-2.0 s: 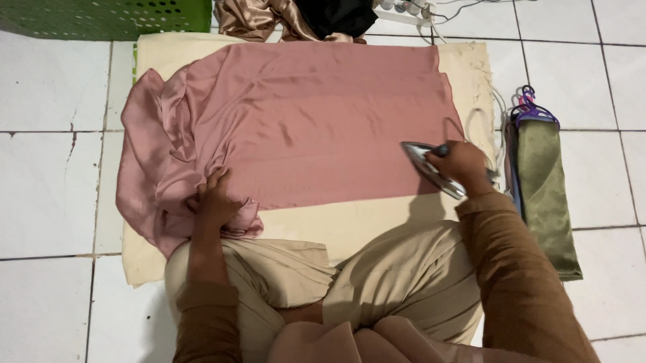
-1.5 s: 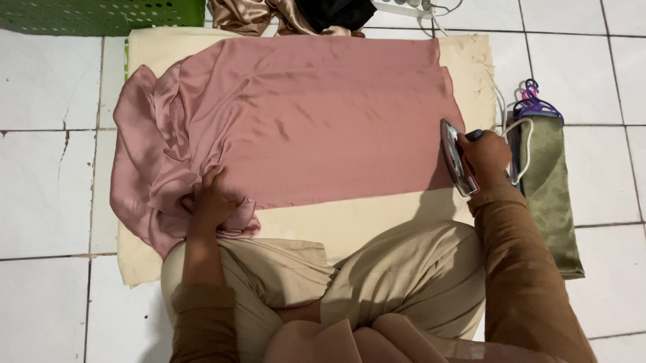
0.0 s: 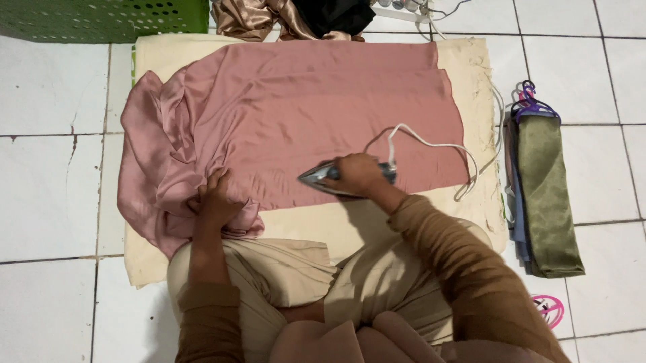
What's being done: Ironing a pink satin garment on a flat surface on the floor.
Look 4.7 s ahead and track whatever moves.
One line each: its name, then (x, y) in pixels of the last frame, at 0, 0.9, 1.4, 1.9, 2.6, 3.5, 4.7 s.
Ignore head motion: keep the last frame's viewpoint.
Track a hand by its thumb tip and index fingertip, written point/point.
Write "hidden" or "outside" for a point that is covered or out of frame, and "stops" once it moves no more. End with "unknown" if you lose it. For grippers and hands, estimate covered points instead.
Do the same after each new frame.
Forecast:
grey electric iron with white cord: (345, 176) (445, 169) (405, 172) (398, 172) (305, 181) (413, 165) (315, 184)
right hand: (324, 185)/(342, 174) (424, 160)/(444, 161) (383, 178)/(401, 168) (375, 178)/(393, 171) (282, 194)/(293, 180) (391, 162)/(411, 155) (292, 198)/(305, 184)

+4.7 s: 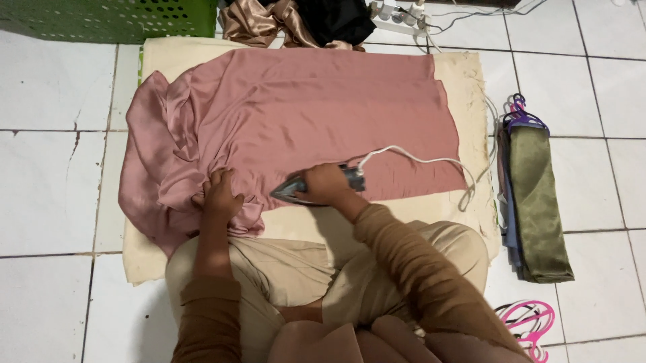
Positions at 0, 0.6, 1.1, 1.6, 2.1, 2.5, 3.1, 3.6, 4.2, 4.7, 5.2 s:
grey electric iron with white cord: (317, 186) (410, 171) (459, 166) (465, 154) (451, 180) (447, 183) (426, 184) (361, 193) (332, 193) (400, 179) (431, 171)
left hand: (242, 198)/(233, 172) (240, 198)/(233, 174) (241, 197)/(233, 172) (238, 199)/(230, 175) (258, 211)/(235, 171) (251, 217)/(241, 175) (259, 213)/(243, 174) stops
right hand: (294, 198)/(307, 185) (391, 173)/(406, 165) (445, 149)/(465, 156) (458, 133)/(477, 143) (431, 183)/(447, 177) (426, 188)/(445, 180) (408, 195)/(424, 183) (341, 203)/(357, 192) (312, 201)/(329, 188) (381, 184)/(398, 173) (410, 163)/(431, 160)

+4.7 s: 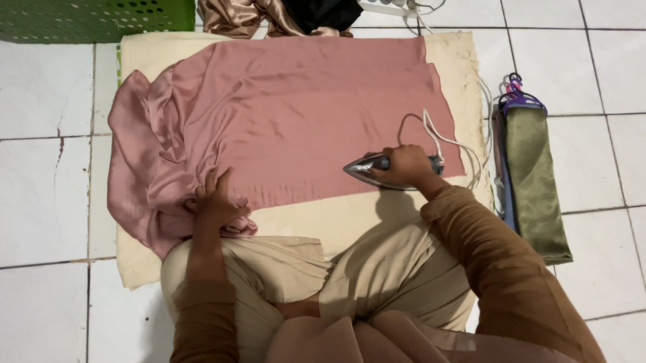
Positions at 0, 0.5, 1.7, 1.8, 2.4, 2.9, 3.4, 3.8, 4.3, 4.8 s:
grey electric iron with white cord: (392, 168) (424, 158) (506, 63) (505, 69) (497, 83) (498, 84) (486, 82) (495, 86) stops
pink satin garment: (277, 133) (277, 133) (279, 126) (279, 126) (279, 126) (276, 126) (276, 123) (278, 129) (289, 141) (290, 163)
left hand: (249, 209)/(231, 171) (249, 210)/(230, 170) (248, 201)/(223, 165) (247, 203)/(225, 165) (245, 187)/(246, 175) (256, 182)/(254, 181) (257, 182)/(256, 182) (286, 203)/(275, 177) (328, 245)/(346, 228) (256, 200)/(241, 169)
right hand: (373, 174)/(390, 162) (403, 151)/(425, 147) (539, 63)/(523, 69) (529, 75)/(516, 76) (496, 88)/(505, 94) (491, 90)/(517, 91) (487, 93)/(494, 98) (414, 107)/(450, 89) (353, 177)/(346, 174) (365, 180)/(356, 146)

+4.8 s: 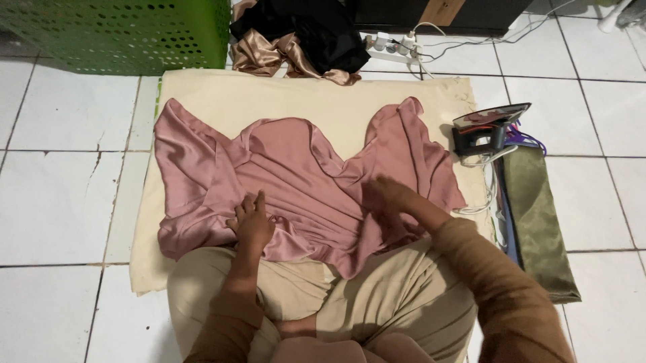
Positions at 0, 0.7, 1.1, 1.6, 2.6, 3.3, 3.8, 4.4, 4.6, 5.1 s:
pink satin garment: (305, 194) (310, 201) (334, 226) (319, 237) (326, 201) (328, 197) (321, 189) (320, 185) (315, 188) (319, 181)
left hand: (272, 223)/(261, 194) (297, 188)/(290, 157) (327, 202)/(308, 212) (280, 246)/(274, 242) (217, 153)/(218, 164) (241, 172)/(235, 163) (287, 163)/(268, 143) (256, 117)/(257, 95) (252, 118)/(247, 111) (288, 184)/(276, 155)
right hand: (374, 212)/(366, 180) (395, 207)/(392, 202) (548, 227)/(542, 224) (426, 220)/(408, 194) (449, 150)/(445, 153) (413, 148)/(413, 141) (405, 136)/(407, 125) (429, 104)/(431, 106) (423, 108)/(425, 111) (406, 166)/(400, 160)

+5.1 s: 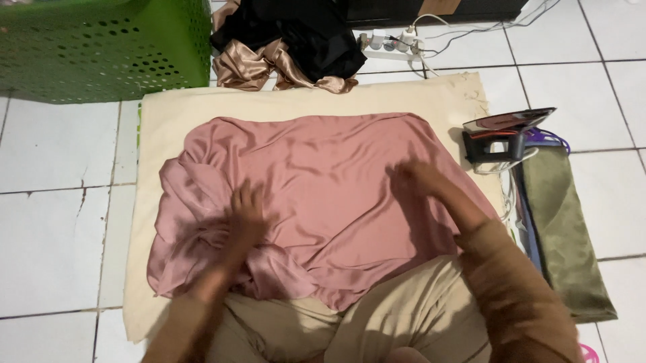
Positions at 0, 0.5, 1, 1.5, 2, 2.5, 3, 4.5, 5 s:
grey electric iron with white cord: (501, 136) (501, 136) (501, 136) (481, 118) (375, 194) (409, 159) (388, 167) (333, 166) (319, 166)
left hand: (277, 215)/(261, 184) (249, 264)/(223, 217) (243, 213)/(222, 202) (275, 222)/(241, 188) (264, 239)/(239, 193) (265, 241)/(236, 196) (264, 230)/(232, 195) (262, 233)/(231, 199) (260, 235)/(230, 200)
right hand: (407, 183)/(400, 176) (430, 245)/(435, 230) (479, 161)/(516, 159) (484, 117)/(496, 117) (374, 195)/(376, 189) (392, 151)/(406, 142) (378, 168)/(384, 154) (321, 172)/(325, 156) (311, 172)/(313, 155)

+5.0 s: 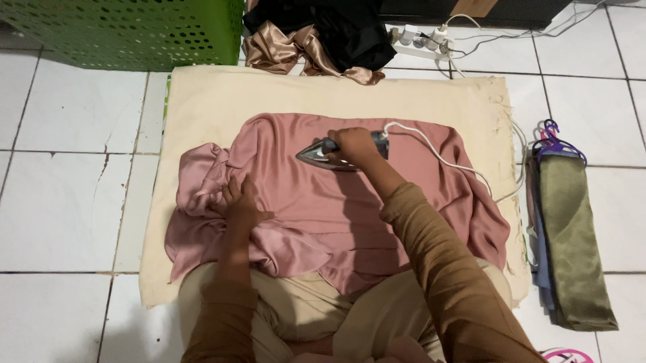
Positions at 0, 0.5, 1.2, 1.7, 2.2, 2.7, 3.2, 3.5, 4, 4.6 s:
grey electric iron with white cord: (341, 151) (398, 170) (407, 163) (406, 160) (375, 154) (338, 142) (404, 156) (413, 168) (414, 168) (381, 202)
left hand: (273, 215)/(247, 177) (274, 213)/(247, 176) (273, 213)/(247, 176) (275, 217)/(247, 176) (274, 217)/(245, 177) (272, 219)/(246, 177) (273, 217)/(249, 175) (348, 237)/(353, 219) (356, 245)/(359, 241) (298, 215)/(281, 205)
right hand: (331, 158)/(335, 141) (394, 174)/(394, 159) (392, 161)/(406, 149) (391, 154)/(405, 145) (360, 150)/(372, 138) (322, 138)/(334, 126) (386, 145)/(406, 140) (397, 160)/(414, 153) (399, 160)/(416, 153) (368, 216)/(380, 200)

